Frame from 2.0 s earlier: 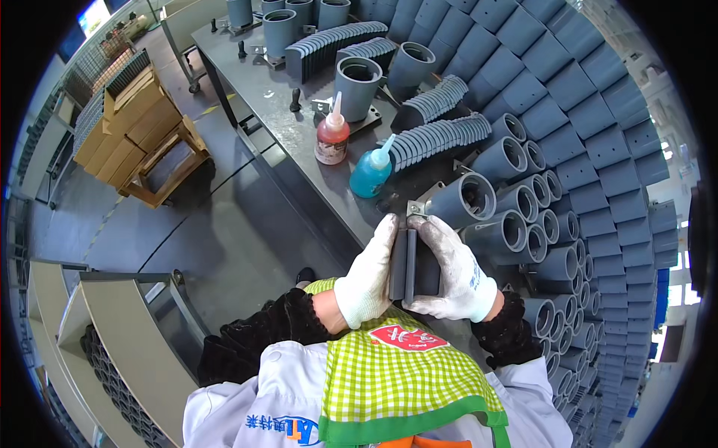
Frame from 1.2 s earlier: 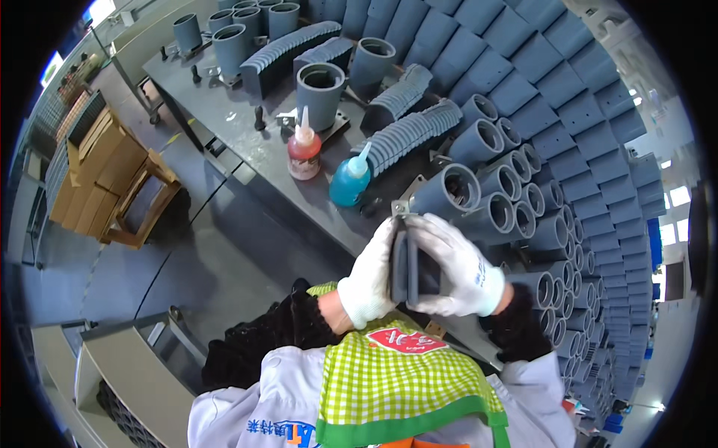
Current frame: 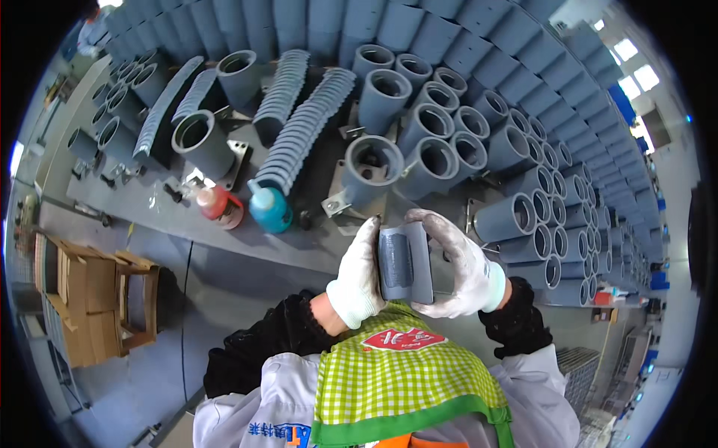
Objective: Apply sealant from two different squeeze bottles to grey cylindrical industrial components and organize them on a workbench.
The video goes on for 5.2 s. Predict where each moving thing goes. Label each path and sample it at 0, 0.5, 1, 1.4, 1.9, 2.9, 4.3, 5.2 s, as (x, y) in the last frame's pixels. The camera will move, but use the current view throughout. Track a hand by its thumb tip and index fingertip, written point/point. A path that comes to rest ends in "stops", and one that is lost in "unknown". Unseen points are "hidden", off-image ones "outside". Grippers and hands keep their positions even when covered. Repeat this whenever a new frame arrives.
curved grey segment: (420, 262) (532, 181) (512, 146) hidden hidden hidden hidden hidden
curved grey segment: (395, 263) (474, 234) (496, 150) (521, 131) hidden hidden hidden hidden
grey cylindrical housing: (370, 169) (370, 169) (370, 169) (370, 169) (370, 169) (370, 169) (370, 169) (382, 191)
left hand: (367, 218)/(406, 230) (458, 184)/(484, 196) (480, 177)/(512, 148) (527, 140)/(503, 91) (506, 131)/(507, 116) (471, 229)/(482, 182) (330, 248)/(332, 219) (393, 222)/(364, 161)
right hand: (422, 310)/(423, 221) (544, 219)/(535, 142) (514, 129)/(504, 129) (510, 124)/(496, 118) (537, 158)/(529, 143) (514, 134)/(511, 121) (357, 90)/(347, 92) (389, 127)/(364, 94)

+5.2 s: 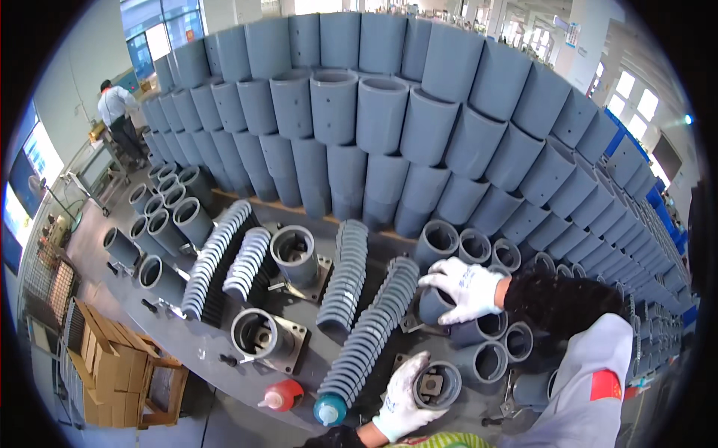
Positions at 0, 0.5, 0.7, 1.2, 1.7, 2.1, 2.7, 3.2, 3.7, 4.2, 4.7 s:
grey cylindrical housing: (440, 302) (541, 327) (535, 387) (514, 385) (517, 373) stops
grey cylindrical housing: (435, 385) (432, 381) (442, 381) (478, 415) (489, 400) stops
left hand: (442, 405)/(421, 356) (443, 405)/(423, 350) (450, 407)/(431, 344) (486, 439)/(472, 385) (483, 424)/(475, 378) (400, 435)/(406, 421) (404, 395)/(399, 356) (396, 396)/(392, 357) (462, 336)/(467, 317) (421, 301)/(417, 298) (435, 303)/(431, 304)
right hand: (446, 318)/(423, 280) (551, 361)/(561, 292) (542, 414)/(549, 368) (509, 401)/(503, 379) (522, 390)/(520, 374) (429, 446)/(422, 432) (411, 412)/(426, 383) (398, 412)/(419, 383) (445, 437)/(438, 412) (533, 416)/(523, 394) (586, 124)/(589, 99)

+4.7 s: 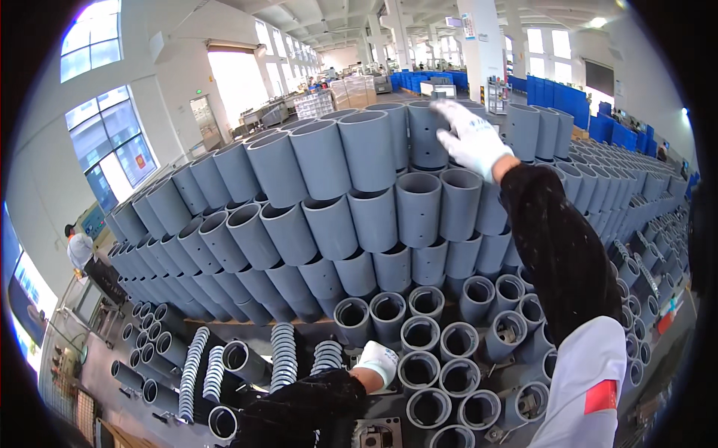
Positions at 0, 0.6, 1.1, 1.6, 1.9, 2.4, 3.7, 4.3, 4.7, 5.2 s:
grey cylindrical housing: (426, 134) (454, 147) (360, 344) (373, 360) (372, 358) (369, 366) stops
grey cylindrical housing: (466, 125) (466, 125) (466, 125) (466, 125) (466, 125) (464, 137) (361, 429) (374, 440) (375, 433) (375, 431)
left hand: (385, 367)/(385, 368) (395, 355)/(398, 345) (375, 365)/(363, 319) (377, 380)/(357, 327) (373, 379)/(359, 330) (374, 387)/(359, 339) outside/(340, 431) outside/(338, 416) outside/(349, 404) outside/(352, 404)
right hand: (444, 133)/(437, 104) (472, 187)/(474, 168) (418, 360)/(400, 336) (394, 374)/(386, 362) (387, 379)/(384, 360) (442, 116)/(442, 81) outside outside/(384, 442) outside/(386, 443) outside/(386, 443)

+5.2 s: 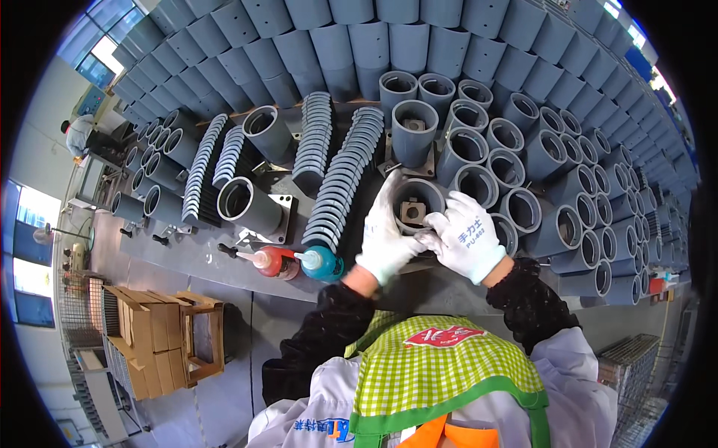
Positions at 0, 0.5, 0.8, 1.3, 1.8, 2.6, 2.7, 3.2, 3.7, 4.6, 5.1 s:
teal squeeze bottle: (320, 263) (320, 263) (320, 263) (320, 263) (317, 287) (423, 287) (420, 290) (337, 338) (342, 240) hidden hidden
red squeeze bottle: (275, 262) (275, 262) (275, 262) (275, 262) (275, 262) (275, 262) (275, 262) (275, 262) (275, 262) (228, 287) (201, 307)
curved grey segment: hidden hidden hidden hidden hidden (358, 329) (364, 338) (314, 353) (277, 349) (263, 346) (265, 356)
curved grey segment: hidden hidden hidden hidden hidden (342, 339) (346, 347) (299, 361) (265, 359) (253, 355) (256, 365)
left hand: (439, 242)/(393, 172) (434, 241)/(395, 180) (422, 244)/(381, 186) (310, 296)/(298, 275) (314, 290)/(299, 266) (307, 313)/(368, 296) (314, 320)/(369, 304) (270, 333)/(325, 318) (242, 333)/(280, 318) (230, 326)/(268, 316) (231, 337)/(266, 321)
right hand: (423, 236)/(429, 221) (424, 240)/(428, 221) (425, 244)/(429, 224) (345, 263)/(312, 285) (344, 287)/(316, 287) (461, 312)/(416, 225) (461, 319)/(412, 222) (368, 387)/(322, 268) (354, 235)/(325, 250) (237, 300)/(219, 253) (210, 324)/(198, 274)

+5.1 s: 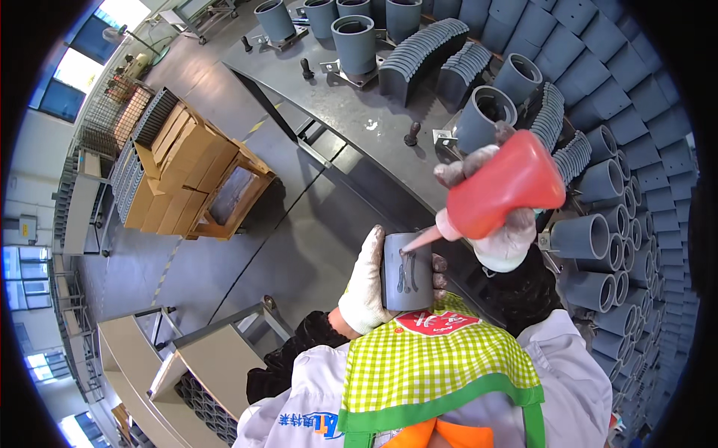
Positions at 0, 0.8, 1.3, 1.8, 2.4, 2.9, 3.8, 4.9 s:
red squeeze bottle: (501, 188) (440, 178) (441, 160) stops
curved grey segment: (408, 271) (376, 274) (438, 257) (458, 260) (458, 261) (457, 257) (448, 261) (541, 260)
curved grey segment: (386, 274) (355, 281) (414, 276) (478, 268) (479, 271) (483, 271) (471, 269) (604, 255)
left hand: (378, 225)/(434, 235) (342, 237)/(394, 235) (405, 209)/(460, 227) (456, 207)/(490, 227) (455, 204)/(492, 225) (457, 206)/(493, 236) (454, 214)/(475, 243) (557, 232)/(550, 238)
right hand: (521, 220)/(476, 143) (453, 163)/(421, 173) (434, 319)/(471, 213) (463, 307)/(490, 227) (472, 294)/(472, 219) (465, 304)/(481, 219) (440, 309)/(499, 234) (627, 266)/(619, 237)

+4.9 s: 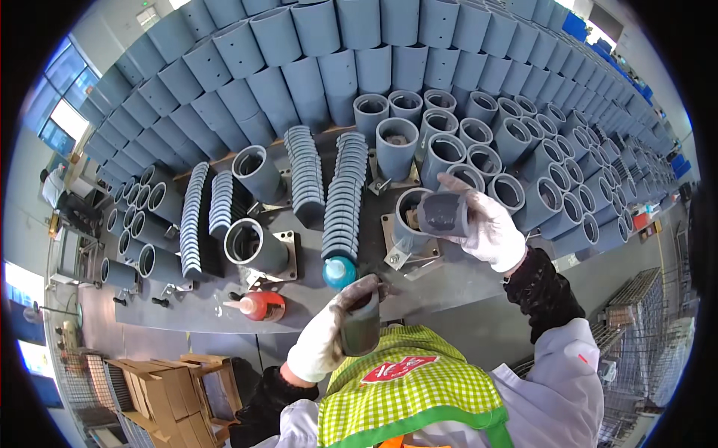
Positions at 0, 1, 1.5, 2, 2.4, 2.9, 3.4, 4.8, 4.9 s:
teal squeeze bottle: (339, 272) (339, 272) (339, 272) (339, 272) (339, 272) (353, 296) (461, 282) (343, 258) (348, 250)
curved grey segment: (360, 321) (419, 204) hidden hidden hidden hidden hidden hidden hidden
pair of curved grey segments: hidden hidden hidden hidden hidden (341, 251) (332, 257) (256, 391) (254, 393)
left hand: (334, 307)/(368, 280) (422, 228)/(387, 171) (431, 248)/(433, 211) (379, 293)/(383, 272) (336, 342)/(334, 332) (328, 305)/(304, 278) (347, 261)/(312, 247) (245, 366)/(290, 350) (243, 371)/(285, 353)
right hand: (474, 191)/(444, 177) (428, 163)/(411, 157) (490, 198)/(472, 187) (471, 262)/(448, 241) (362, 273)/(327, 296) (370, 306)/(344, 285) (470, 309)/(462, 247) (347, 249)/(321, 271) (356, 257)/(334, 271)

